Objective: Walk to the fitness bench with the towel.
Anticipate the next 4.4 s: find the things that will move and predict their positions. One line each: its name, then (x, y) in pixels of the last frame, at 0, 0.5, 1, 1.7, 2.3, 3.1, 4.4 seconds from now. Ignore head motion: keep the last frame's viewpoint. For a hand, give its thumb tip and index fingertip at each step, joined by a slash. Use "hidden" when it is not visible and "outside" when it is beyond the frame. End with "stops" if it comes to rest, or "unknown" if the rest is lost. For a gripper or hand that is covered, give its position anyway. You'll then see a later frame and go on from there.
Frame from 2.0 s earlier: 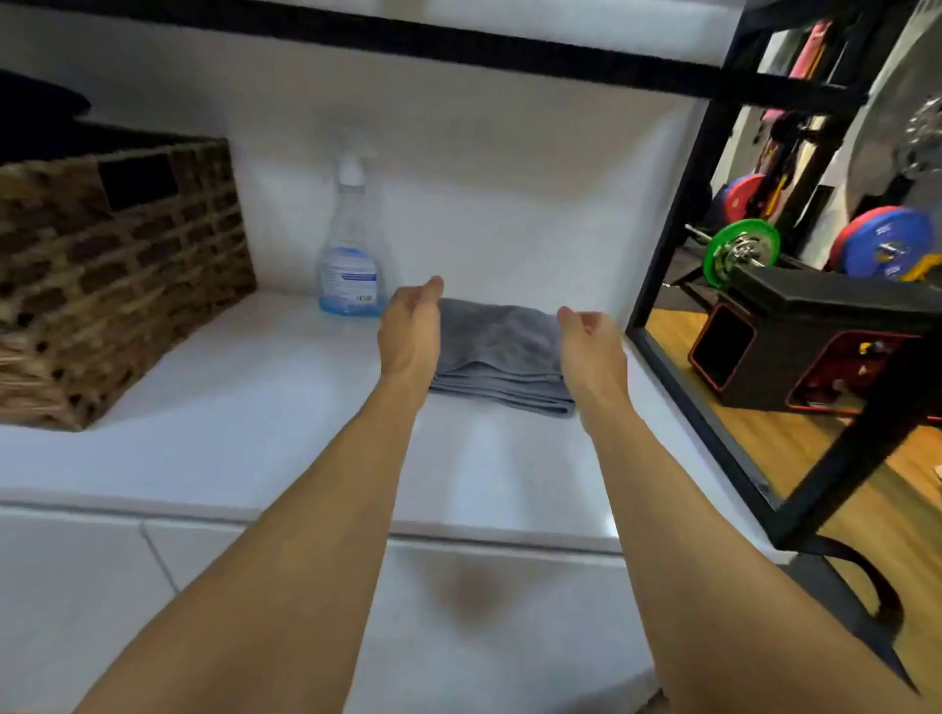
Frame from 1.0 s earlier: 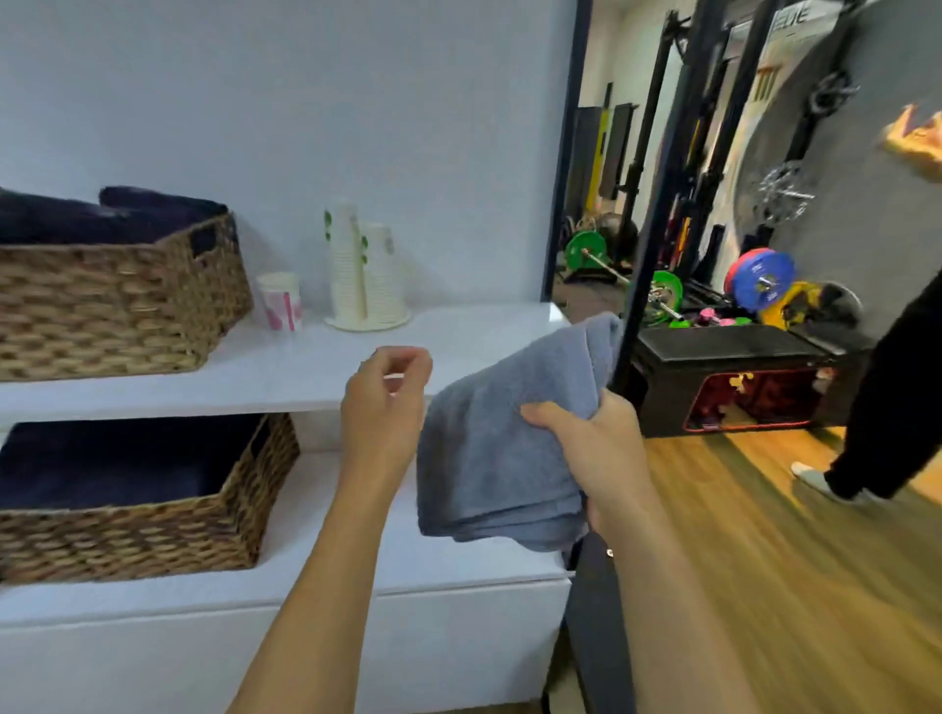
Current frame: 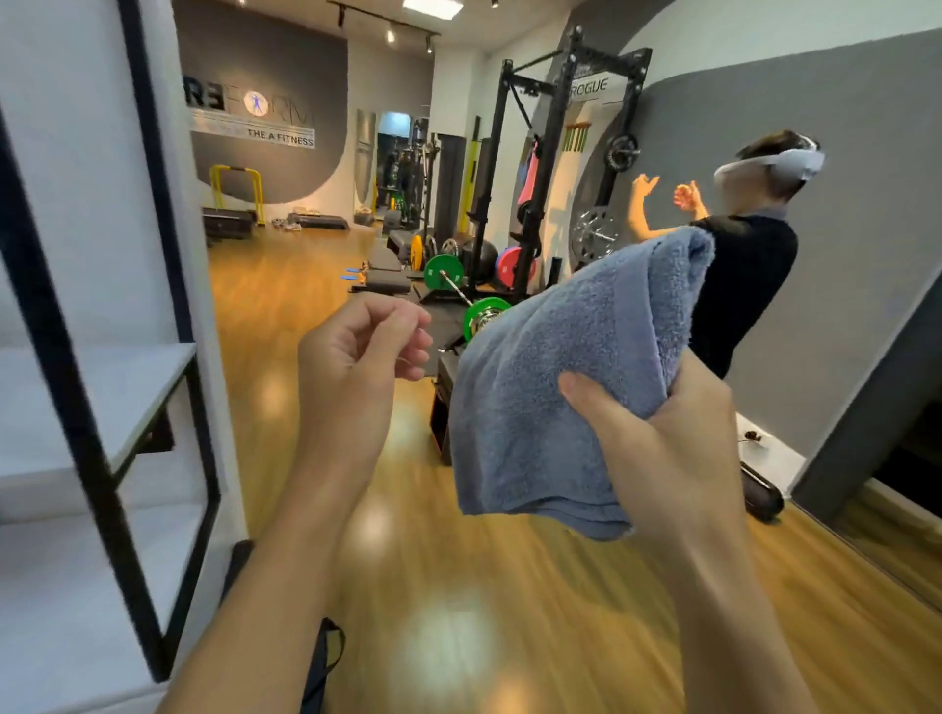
folded gray towel: (571, 386) (509, 219) (431, 172) (361, 161) (326, 149) (321, 150) (321, 156)
left hand: (412, 309)/(430, 322) (457, 188)/(466, 192) (387, 160)/(394, 163) (339, 155)/(342, 156) (314, 142)/(316, 144) (318, 147)/(319, 148) (326, 154)/(327, 155)
right hand: (565, 371)/(588, 344) (504, 205)/(511, 195) (430, 168)/(435, 165) (358, 157)/(361, 153) (326, 146)/(328, 142) (321, 149)/(323, 146) (322, 156)/(321, 152)

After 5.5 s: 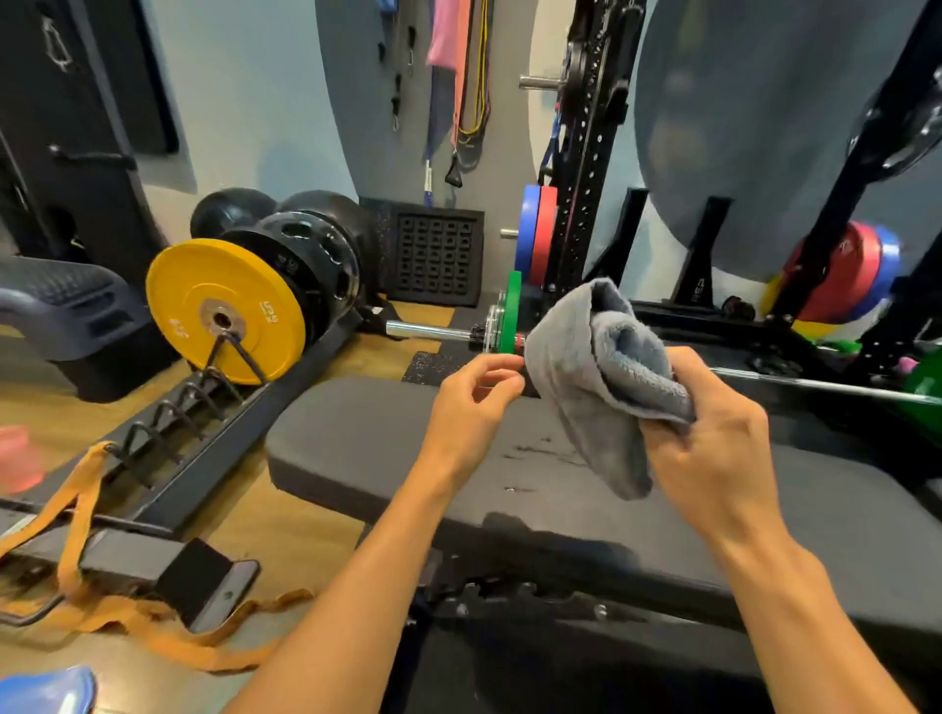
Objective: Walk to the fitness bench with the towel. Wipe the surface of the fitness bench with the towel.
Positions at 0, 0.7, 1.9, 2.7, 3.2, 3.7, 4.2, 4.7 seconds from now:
folded gray towel: (603, 380) (541, 477) (430, 441) (428, 422) (439, 448) (669, 480) (502, 456) (756, 500)
left hand: (511, 379)/(521, 367) (419, 423)/(423, 414) (368, 394)/(376, 395) (346, 373)/(358, 378) (391, 385)/(395, 387) (412, 392)/(417, 392) (411, 382)/(414, 397) (600, 410)/(605, 433)
right hand: (632, 400)/(615, 373) (456, 491)/(495, 440) (382, 419)/(406, 389) (358, 405)/(402, 377) (395, 440)/(420, 404) (591, 447)/(629, 427) (467, 454)/(493, 417) (681, 466)/(721, 447)

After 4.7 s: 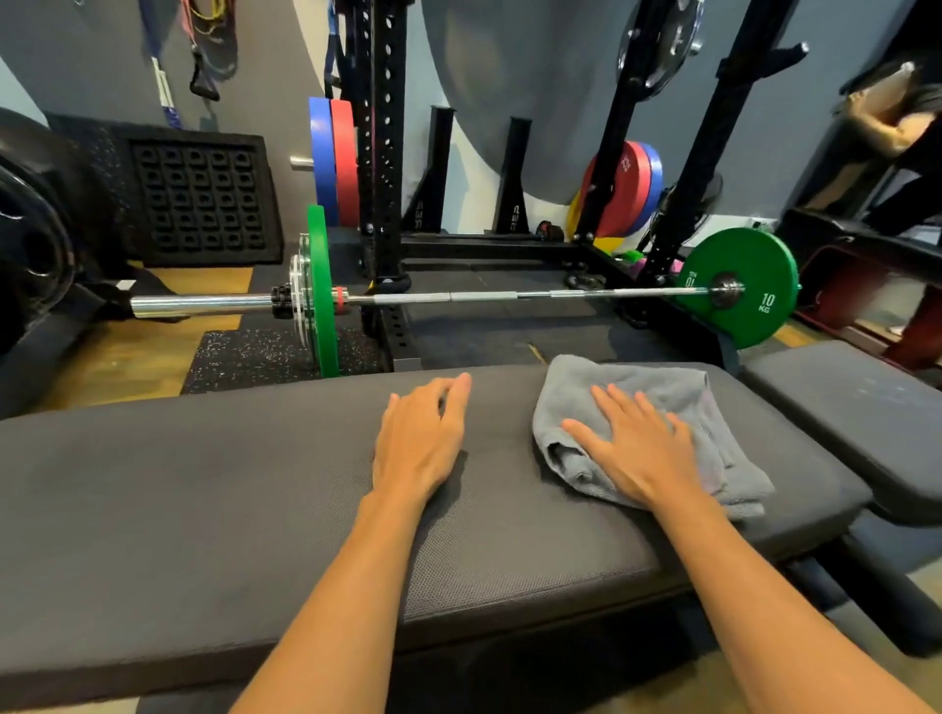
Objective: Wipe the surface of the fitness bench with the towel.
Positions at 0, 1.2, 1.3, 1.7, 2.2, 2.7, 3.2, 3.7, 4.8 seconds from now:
folded gray towel: (645, 437) (683, 510) (680, 507) (660, 406) (636, 406) (732, 469) (735, 408) (740, 406) (823, 438)
left hand: (461, 377)/(472, 403) (522, 373)/(517, 402) (514, 371)/(513, 402) (515, 368)/(507, 399) (519, 365)/(509, 397) (622, 363)/(618, 387) (634, 365)/(633, 396) (635, 368)/(638, 387) (733, 366)/(733, 374)
right hand: (565, 420)/(596, 383) (599, 517)/(614, 440) (615, 490)/(628, 427) (600, 405)/(621, 372) (579, 393)/(597, 362) (687, 444)/(694, 400) (696, 395)/(705, 368) (690, 382)/(700, 358) (779, 398)/(792, 401)

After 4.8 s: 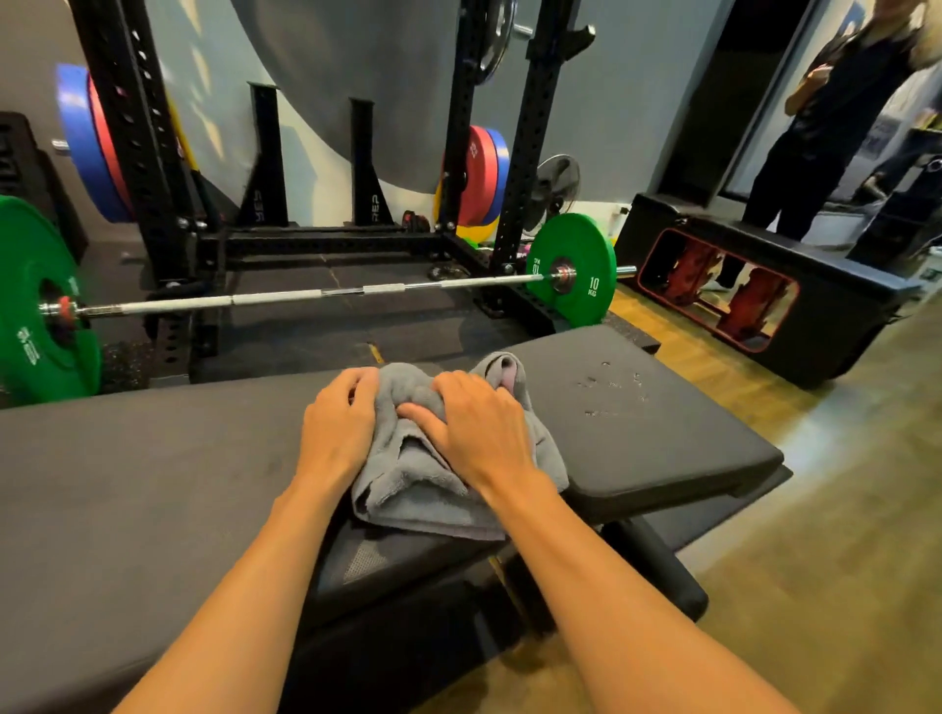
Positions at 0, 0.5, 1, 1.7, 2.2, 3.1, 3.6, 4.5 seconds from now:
folded gray towel: (453, 446) (601, 409) (630, 449) (638, 397) (641, 393) (616, 401) (597, 374) (665, 398)
left hand: (366, 371)/(385, 378) (513, 342)/(512, 341) (519, 354)/(520, 367) (515, 351)/(519, 362) (525, 352)/(525, 363) (517, 352)/(516, 370) (518, 350)/(521, 363) (523, 356)/(525, 367)
right hand: (397, 406)/(432, 405) (540, 387)/(552, 355) (576, 444)/(583, 395) (588, 386)/(597, 356) (588, 405)/(598, 399) (566, 372)/(585, 350) (546, 342)/(564, 327) (597, 357)/(621, 343)

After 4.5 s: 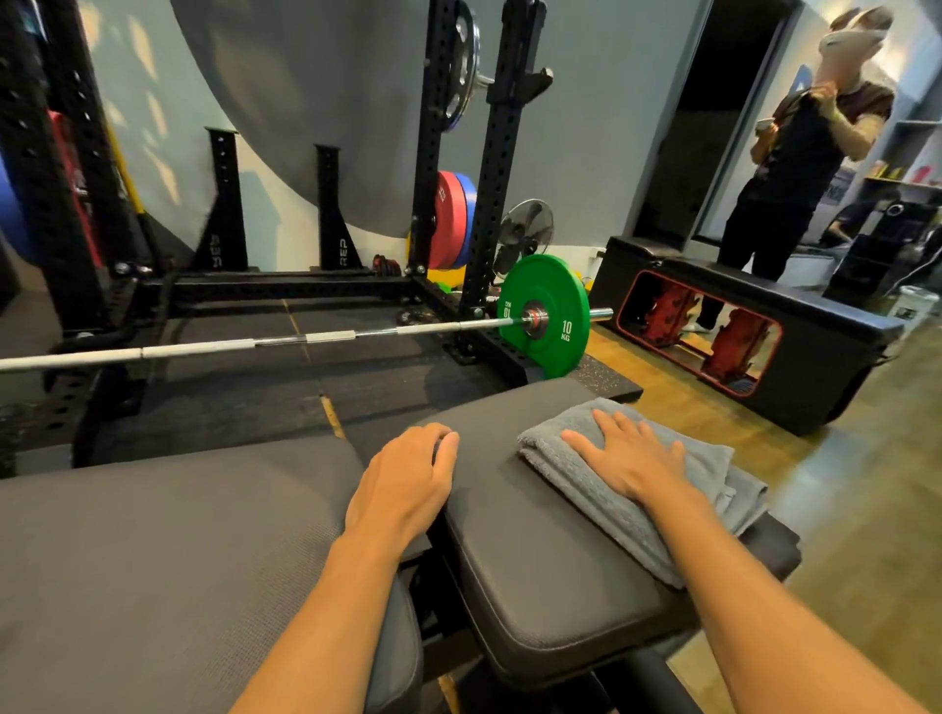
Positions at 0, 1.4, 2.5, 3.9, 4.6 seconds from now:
folded gray towel: (642, 478) (538, 545) (94, 683) hidden hidden
left hand: (447, 431)/(454, 444) (440, 456)/(432, 450) outside unknown
right hand: (552, 426)/(585, 405) (423, 480)/(463, 436) outside/(115, 533) unknown

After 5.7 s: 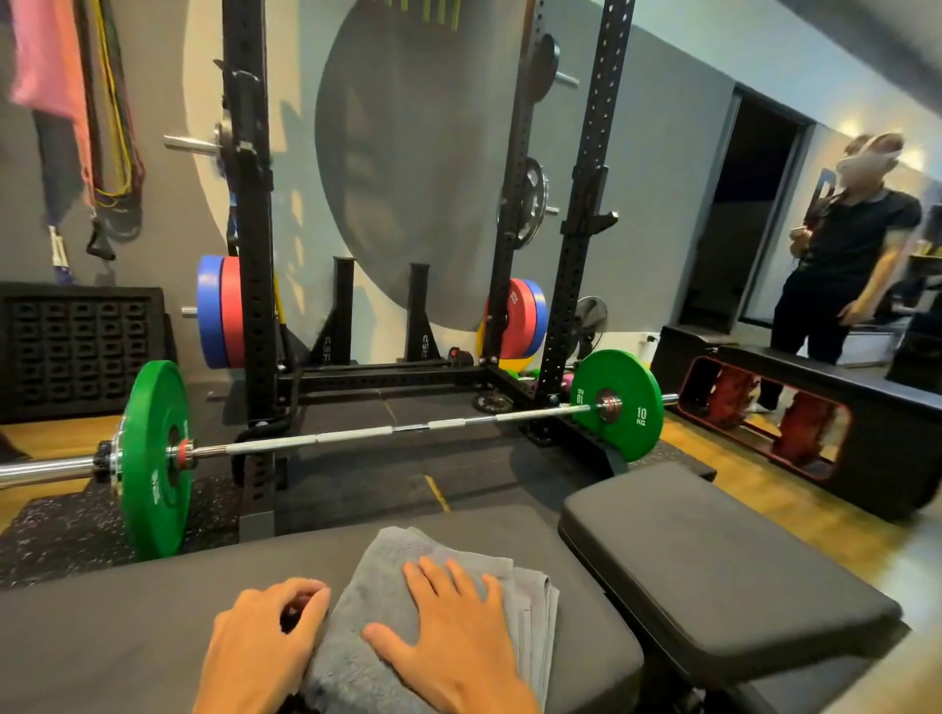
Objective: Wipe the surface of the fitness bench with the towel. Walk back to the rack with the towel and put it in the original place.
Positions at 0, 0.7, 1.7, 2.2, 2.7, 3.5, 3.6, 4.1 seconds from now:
folded gray towel: (434, 630) (549, 612) (794, 178) outside outside outside outside outside
left hand: (335, 596)/(341, 599) (384, 573)/(394, 580) (874, 63)/(814, 51) outside outside outside outside outside
right hand: (370, 628)/(407, 554) (493, 597)/(516, 565) (838, 187)/(746, 229) outside outside outside outside outside

